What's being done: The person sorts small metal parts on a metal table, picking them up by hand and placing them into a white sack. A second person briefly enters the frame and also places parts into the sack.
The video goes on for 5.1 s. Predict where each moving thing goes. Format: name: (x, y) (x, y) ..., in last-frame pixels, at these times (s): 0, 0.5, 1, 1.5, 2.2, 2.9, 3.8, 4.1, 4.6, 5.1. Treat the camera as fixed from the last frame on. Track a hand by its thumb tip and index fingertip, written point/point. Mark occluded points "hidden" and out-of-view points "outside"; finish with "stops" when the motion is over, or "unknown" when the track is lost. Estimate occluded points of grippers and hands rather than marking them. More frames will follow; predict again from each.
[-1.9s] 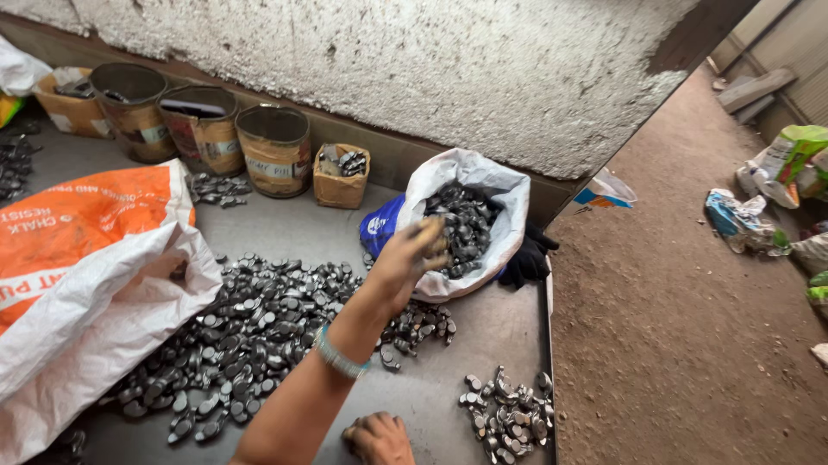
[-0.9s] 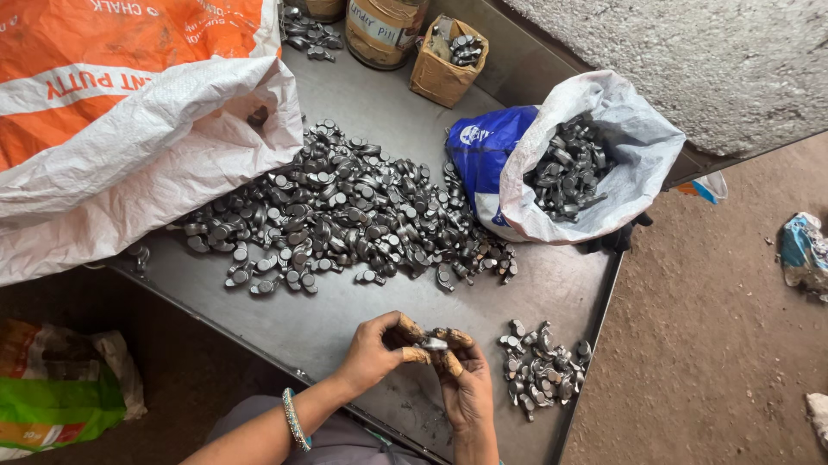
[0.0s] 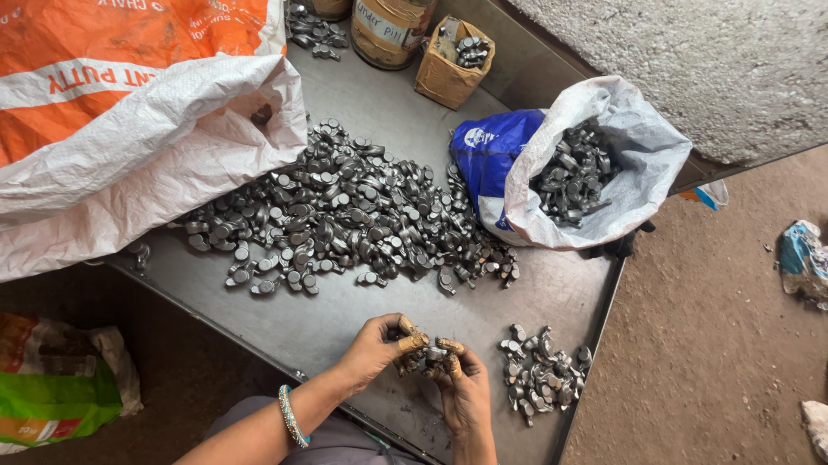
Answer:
small metal part: (436, 353) (559, 298) hidden hidden hidden hidden hidden hidden hidden hidden
handful of small metal parts: hidden hidden hidden hidden hidden hidden (258, 177) (265, 184) (266, 194) (260, 199)
small metal part: hidden hidden hidden (394, 300) (337, 224) (335, 208) hidden hidden hidden hidden
small metal part: hidden hidden hidden hidden hidden hidden (335, 200) (314, 201) stops
left hand: (433, 327)/(428, 327) (371, 231)/(371, 173) (339, 206)/(347, 147) (332, 295)/(333, 244) (322, 216)/(322, 203) (334, 203)/(329, 186) (293, 185)/(286, 152) (300, 192)/(307, 171) (298, 174)/(301, 184) (295, 165)/(315, 180)
right hand: (448, 349)/(443, 336) (548, 293)/(569, 290) (378, 207)/(382, 179) (398, 310)/(423, 285) (348, 239)/(364, 224) (359, 214)/(359, 204) (337, 205)/(346, 191) (342, 226)/(356, 213) (335, 204)/(338, 196) (339, 209)/(339, 204)

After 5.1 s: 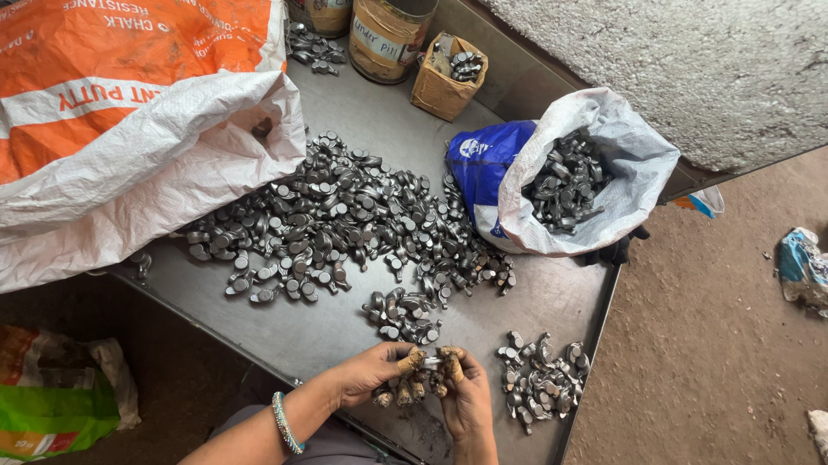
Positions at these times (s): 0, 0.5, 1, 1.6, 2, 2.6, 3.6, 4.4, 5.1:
handful of small metal parts: (399, 385) (390, 352) (391, 333) (399, 321) (385, 355) (384, 351) (334, 292) (336, 276) (336, 278)
left hand: (434, 349)/(448, 356) (419, 318)/(418, 319) (430, 345)/(426, 316) (436, 325)/(429, 308) (422, 311)/(430, 327) (421, 310)/(431, 322) (360, 293)/(340, 253) (373, 279)/(347, 250) (380, 278)/(358, 256)
right hand: (451, 358)/(447, 349) (427, 345)/(429, 322) (457, 333)/(468, 321) (452, 328)/(459, 313) (446, 331)/(446, 323) (444, 331)/(443, 324) (422, 320)/(423, 299) (431, 325)/(452, 291) (452, 306)/(444, 294)

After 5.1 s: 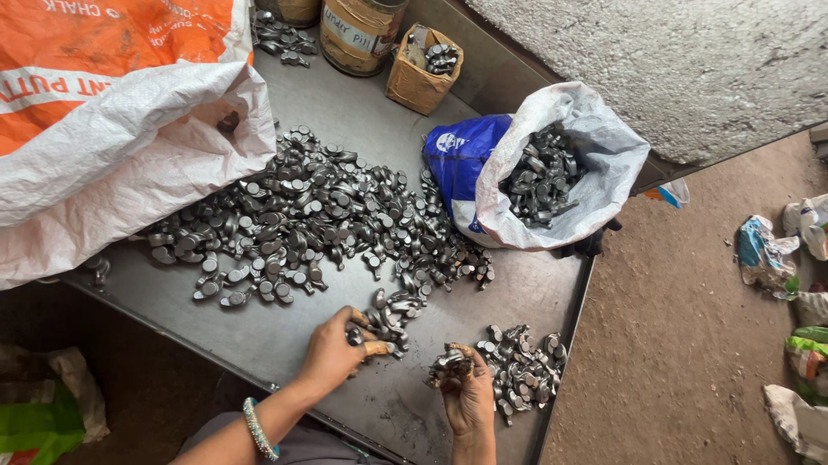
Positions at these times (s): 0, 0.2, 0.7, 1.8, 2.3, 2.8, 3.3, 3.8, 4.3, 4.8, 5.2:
handful of small metal parts: (354, 337) (350, 341) (358, 363) (352, 345) (353, 355) (365, 385) (368, 385) (327, 228) (334, 282) (339, 350) (346, 340)
small metal part: (449, 360) (426, 356) hidden hidden hidden hidden hidden hidden hidden hidden hidden
small metal part: hidden hidden hidden (418, 347) (425, 360) (398, 368) (394, 359) hidden hidden hidden hidden
left hand: (400, 335)/(375, 311) (384, 319)/(367, 320) (378, 316)/(394, 330) (374, 304)/(383, 308) (389, 331)/(398, 320) (408, 351)/(406, 355) (410, 344)/(415, 356) (331, 174)/(343, 184) (364, 256)/(367, 242) (372, 338)/(364, 310) (382, 328)/(377, 307)
right hand: (468, 354)/(459, 338) (434, 352)/(427, 341) (402, 354)/(423, 329) (415, 352)/(442, 326) (432, 361)/(431, 334) (412, 366)/(408, 343) (408, 370)/(409, 344) (418, 350)/(414, 334) (403, 362)/(419, 335) (392, 358)/(406, 344) (398, 349)/(407, 339)

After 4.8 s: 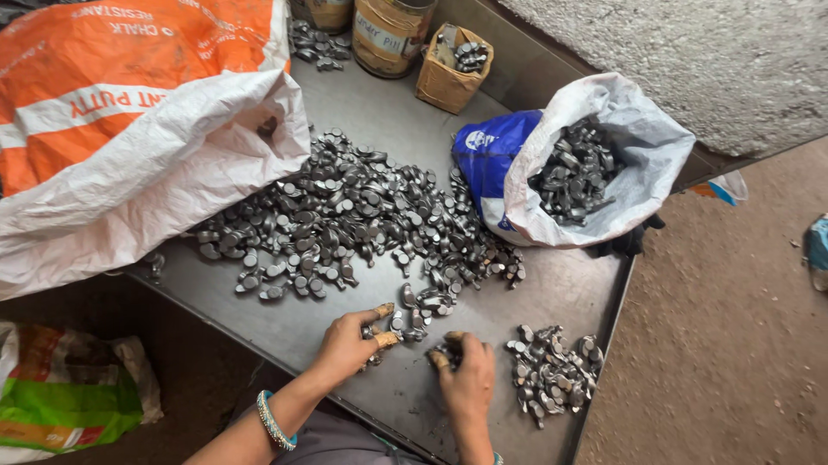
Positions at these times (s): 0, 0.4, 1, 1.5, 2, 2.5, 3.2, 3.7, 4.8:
handful of small metal parts: (371, 340) (380, 328) (389, 334) (386, 332) (361, 303) (370, 317) (379, 322) (376, 305) (376, 306)
small metal part: hidden (453, 344) (433, 334) (430, 329) (554, 335) hidden hidden hidden hidden
small metal part: hidden hidden hidden hidden hidden (419, 321) (418, 321) (509, 317) hidden
left hand: (412, 326)/(402, 294) (425, 315)/(418, 290) (442, 333)/(437, 317) (438, 321)/(431, 315) (404, 285)/(400, 273) (412, 302)/(408, 295) (424, 293)/(416, 296) (417, 282)/(411, 288) (414, 284)/(407, 288)
right hand: (433, 353)/(451, 338) (441, 343)/(452, 332) (448, 338)/(473, 315) (437, 338)/(452, 311) (540, 332)/(557, 324) (430, 333)/(438, 316) (429, 326)/(435, 310) (502, 315)/(514, 306) (436, 314)/(456, 292)

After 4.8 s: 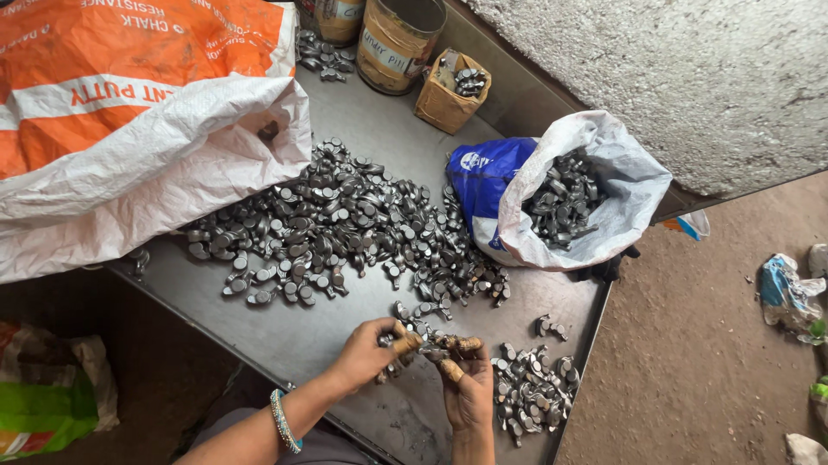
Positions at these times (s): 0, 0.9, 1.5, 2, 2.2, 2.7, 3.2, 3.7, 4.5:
handful of small metal parts: (391, 353) (382, 346) (381, 344) (381, 342) (373, 335) (379, 341) (379, 341) (384, 349) (367, 327)
small metal part: hidden hidden (454, 352) (459, 357) (503, 351) hidden hidden hidden hidden
small metal part: hidden hidden hidden hidden hidden (403, 312) (419, 332) (420, 341) (514, 345)
left hand: (430, 332)/(421, 335) (415, 313)/(414, 323) (414, 312)/(413, 319) (410, 312)/(410, 320) (403, 305)/(402, 306) (403, 318)/(396, 296) (420, 342)/(414, 322) (420, 326)/(416, 328) (396, 295)/(396, 301)
right hand: (444, 359)/(465, 338) (466, 349)/(473, 333) (466, 354)/(461, 330) (467, 357)/(468, 337) (500, 345)/(507, 333) (409, 325)/(408, 310) (443, 338)/(451, 328) (438, 348)/(439, 334) (499, 341)/(515, 334)

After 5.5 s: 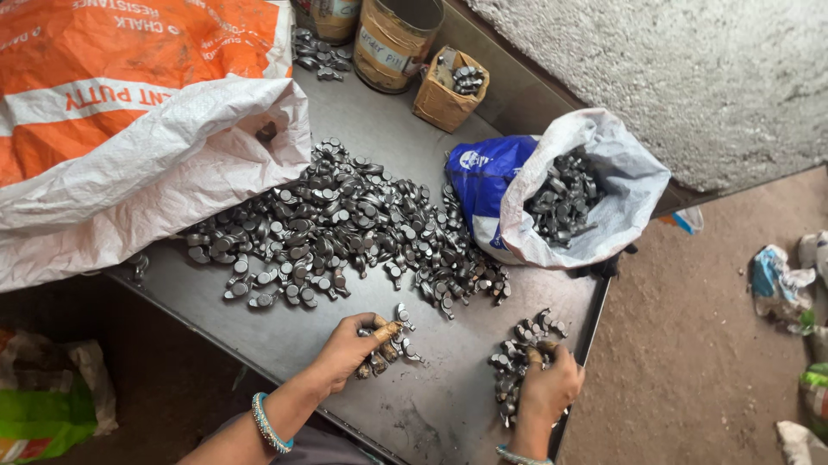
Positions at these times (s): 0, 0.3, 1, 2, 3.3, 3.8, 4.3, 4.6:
handful of small metal parts: (376, 353) (361, 376) (216, 464) (406, 380) (402, 422) (408, 402) (413, 406) (408, 410)
small metal part: hidden (428, 301) (344, 373) (557, 338) hidden hidden hidden hidden
small metal part: hidden hidden hidden hidden (442, 339) (441, 381) (442, 393) (434, 394)
left hand: (404, 319)/(404, 324) (394, 343)/(399, 355) (262, 422)/(280, 436) (439, 365)/(450, 361) (434, 399)/(440, 412) (446, 398)/(437, 383) (454, 382)/(451, 388) (443, 368)/(451, 392)
right hand: (534, 351)/(547, 344) (418, 307)/(435, 287) (343, 384)/(371, 338) (542, 336)/(562, 327) (444, 348)/(447, 336) (453, 385)/(464, 375) (454, 394)/(458, 379) (453, 393)/(453, 385)

